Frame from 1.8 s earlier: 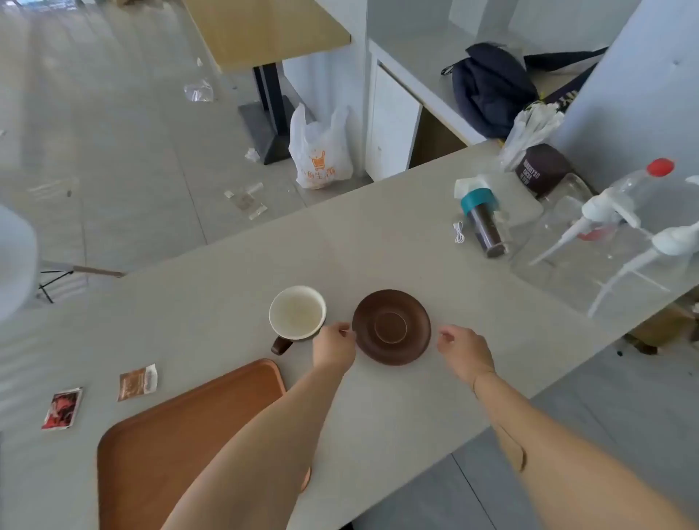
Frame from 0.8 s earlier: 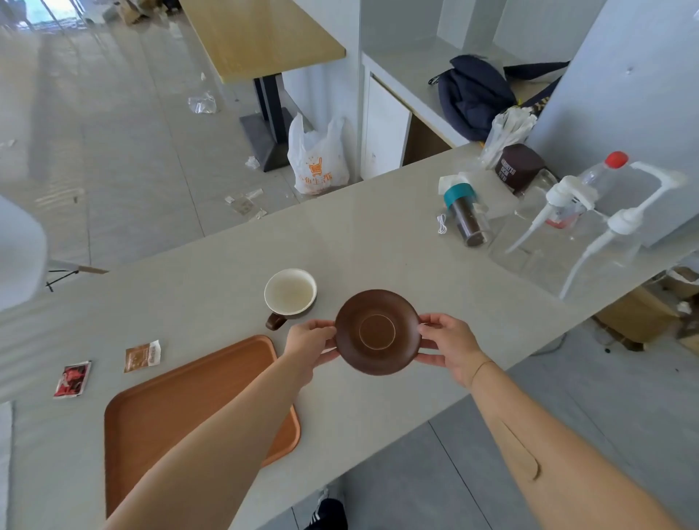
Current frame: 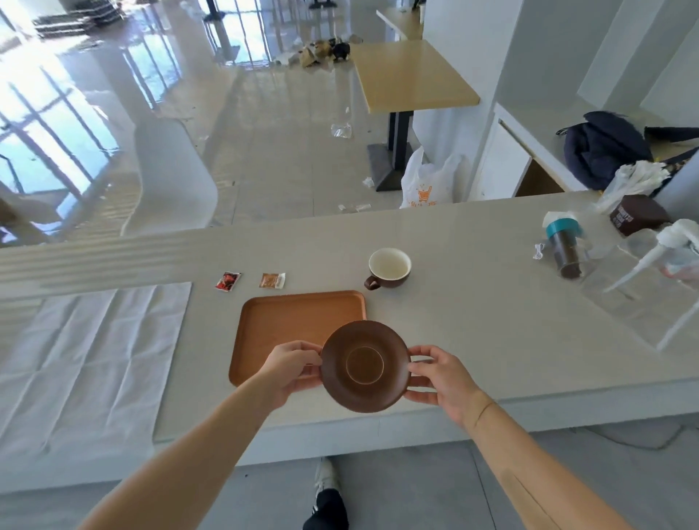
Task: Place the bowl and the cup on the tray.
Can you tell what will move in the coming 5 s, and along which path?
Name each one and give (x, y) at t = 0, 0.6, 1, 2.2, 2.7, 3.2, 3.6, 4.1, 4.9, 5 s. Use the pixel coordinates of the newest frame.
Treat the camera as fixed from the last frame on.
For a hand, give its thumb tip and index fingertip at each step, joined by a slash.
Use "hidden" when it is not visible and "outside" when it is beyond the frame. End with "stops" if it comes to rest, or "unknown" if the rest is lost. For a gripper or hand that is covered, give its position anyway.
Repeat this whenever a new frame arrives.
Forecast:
brown saucer: (365, 366) (325, 335) (327, 332) (334, 334) stops
brown cup with white interior: (389, 267) (389, 267) (389, 267) (389, 267) (389, 267) (390, 266) (390, 265) (366, 264) (331, 314) (332, 314)
left hand: (322, 363)/(324, 357) (288, 339)/(290, 333) (292, 335)/(295, 328) (299, 336)/(301, 329) (340, 296)/(338, 296) (374, 282)/(371, 290) (373, 282)/(371, 288) (342, 277)/(337, 288) (306, 322)/(306, 324) (307, 323)/(308, 324)
right hand: (408, 366)/(405, 354) (362, 332)/(360, 324) (363, 330)/(360, 322) (366, 332)/(365, 323) (396, 329)/(410, 306) (391, 317)/(413, 301) (393, 317)/(414, 303) (396, 314)/(415, 301) stops

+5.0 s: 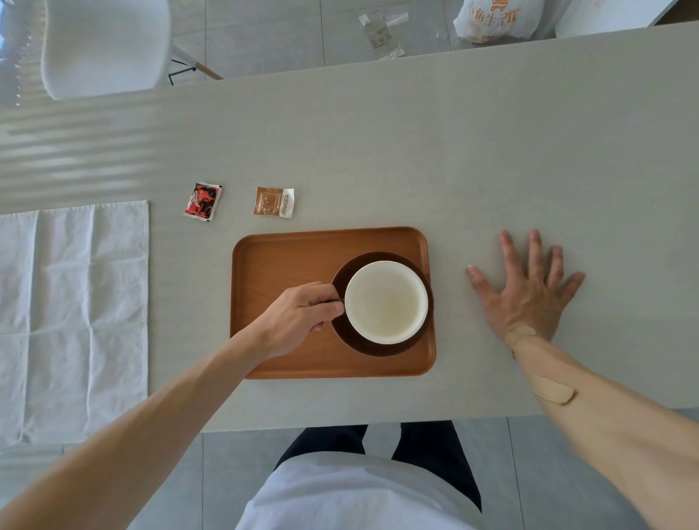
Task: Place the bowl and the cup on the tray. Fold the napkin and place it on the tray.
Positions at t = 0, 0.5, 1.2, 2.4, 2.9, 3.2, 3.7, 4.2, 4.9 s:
left hand: (339, 301)/(345, 321) (336, 302)/(340, 314) (337, 298)/(337, 306) (334, 302)/(333, 299) (310, 335)/(308, 328) (250, 403)/(248, 397) outside outside outside
right hand: (475, 267)/(510, 236) (475, 268)/(509, 236) (474, 268)/(508, 236) (472, 271)/(506, 238) (460, 359)/(459, 330) (375, 406)/(376, 389) (83, 519)/(91, 484) outside (93, 480)/(68, 447)

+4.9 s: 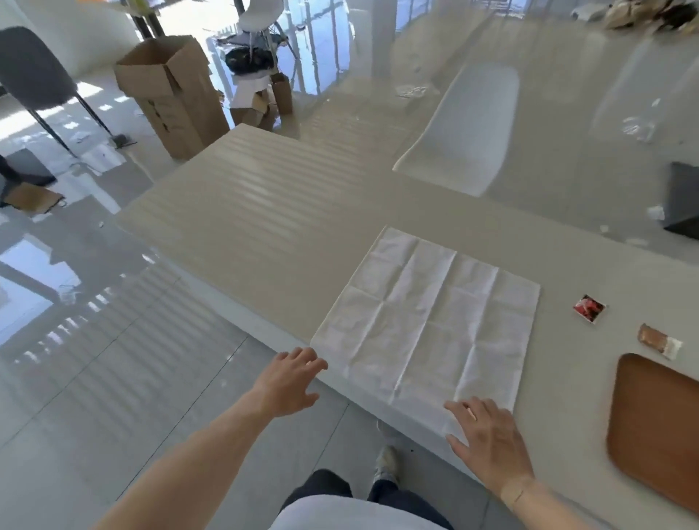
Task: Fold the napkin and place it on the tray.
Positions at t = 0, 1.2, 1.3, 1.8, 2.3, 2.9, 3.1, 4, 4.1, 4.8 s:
white cloth napkin: (426, 326) (427, 325) (427, 320) (436, 308) (443, 289) stops
left hand: (319, 393)/(324, 362) (315, 357)/(329, 344) (320, 346)/(327, 340) (342, 299)/(343, 301) (374, 240)/(381, 244) (382, 234)/(381, 239) (382, 235)/(378, 237) (394, 291)/(396, 270) (380, 285)/(380, 264) (383, 260)/(374, 248)
right hand: (456, 462)/(453, 422) (489, 447)/(483, 425) (491, 432)/(490, 420) (528, 363)/(530, 365) (553, 291)/(552, 302) (539, 287)/(542, 291) (534, 292)/(543, 289) (485, 323)/(509, 318) (496, 327)/(519, 325) (495, 331)/(522, 320)

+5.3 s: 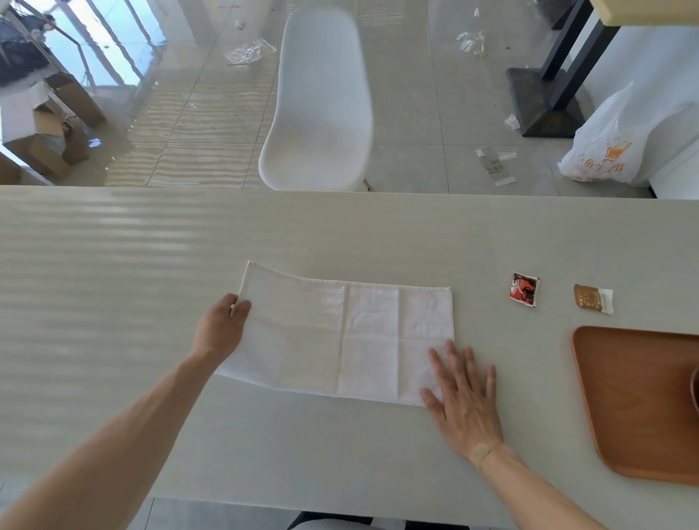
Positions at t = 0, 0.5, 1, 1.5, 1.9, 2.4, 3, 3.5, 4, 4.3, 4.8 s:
white cloth napkin: (341, 339) (374, 339) (387, 344) stops
left hand: (245, 303)/(244, 313) (339, 308)/(333, 308) (429, 336)/(425, 336) (434, 325)/(428, 334) (431, 337)/(430, 336) (385, 346)/(386, 320) (359, 337)/(344, 304) (369, 312)/(360, 282) (373, 347)/(368, 316) (358, 369)/(351, 336) (345, 321)/(345, 310)
right hand: (429, 387)/(438, 350) (463, 383)/(468, 352) (462, 383)/(470, 350) (462, 384)/(470, 350) (462, 382)/(469, 350) (400, 344)/(399, 315) (410, 346)/(429, 315) (401, 313)/(414, 286) (391, 355)/(397, 324) (408, 371)/(426, 338) (423, 322)/(432, 303)

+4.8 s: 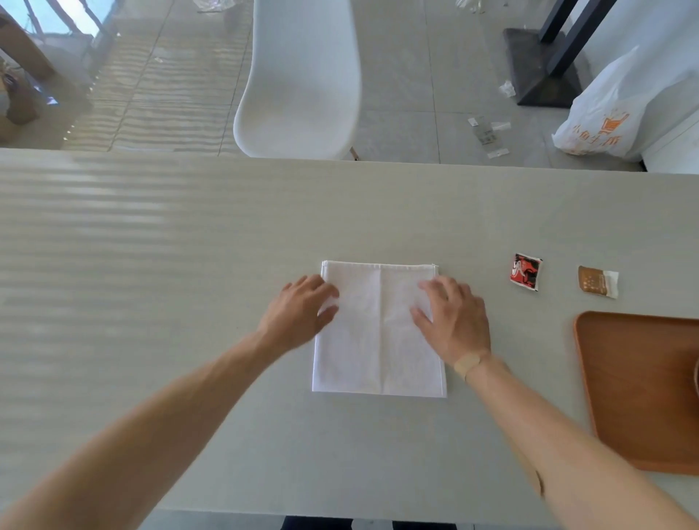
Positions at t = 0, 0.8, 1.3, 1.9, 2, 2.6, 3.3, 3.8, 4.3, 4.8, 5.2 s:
white cloth napkin: (380, 328) (380, 331) (379, 350) (377, 364) (377, 365) (378, 369) (378, 379) stops
left hand: (331, 308)/(331, 296) (339, 279)/(336, 268) (319, 327)/(322, 322) (316, 390)/(316, 385) (319, 397)/(317, 389) (323, 398)/(321, 393) (324, 409)/(322, 403) (374, 361)/(374, 331) (366, 379)/(357, 339) (357, 379)/(346, 338) (342, 386)/(334, 344)
right hand: (418, 309)/(427, 288) (416, 297)/(410, 264) (437, 333)/(429, 326) (432, 403)/(429, 393) (430, 406)/(429, 397) (430, 409)/(433, 403) (421, 414)/(427, 412) (389, 362)/(393, 331) (392, 377)/(404, 337) (394, 385)/(403, 343) (411, 386)/(423, 344)

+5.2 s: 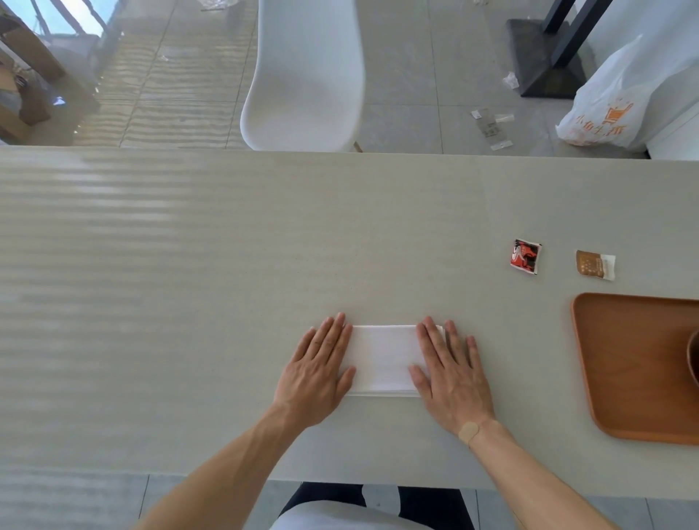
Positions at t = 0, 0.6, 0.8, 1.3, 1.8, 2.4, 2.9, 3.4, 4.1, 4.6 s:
white cloth napkin: (383, 360) (383, 365) (382, 365) (348, 353) (378, 360) (380, 359) stops
left hand: (350, 365)/(342, 326) (350, 350)/(331, 314) (340, 346)/(323, 340) (308, 334)/(312, 319) (393, 362)/(387, 335) (412, 375)/(406, 344) (379, 347)/(386, 321) (380, 360)/(379, 324) (370, 385)/(359, 344) (371, 382)/(347, 337)
right hand: (415, 364)/(426, 325) (442, 372)/(456, 335) (437, 372)/(454, 336) (425, 380)/(437, 347) (437, 382)/(447, 347) (436, 383)/(446, 346) (396, 348)/(398, 319) (393, 367)/(402, 331) (398, 380)/(409, 339) (393, 367)/(405, 320)

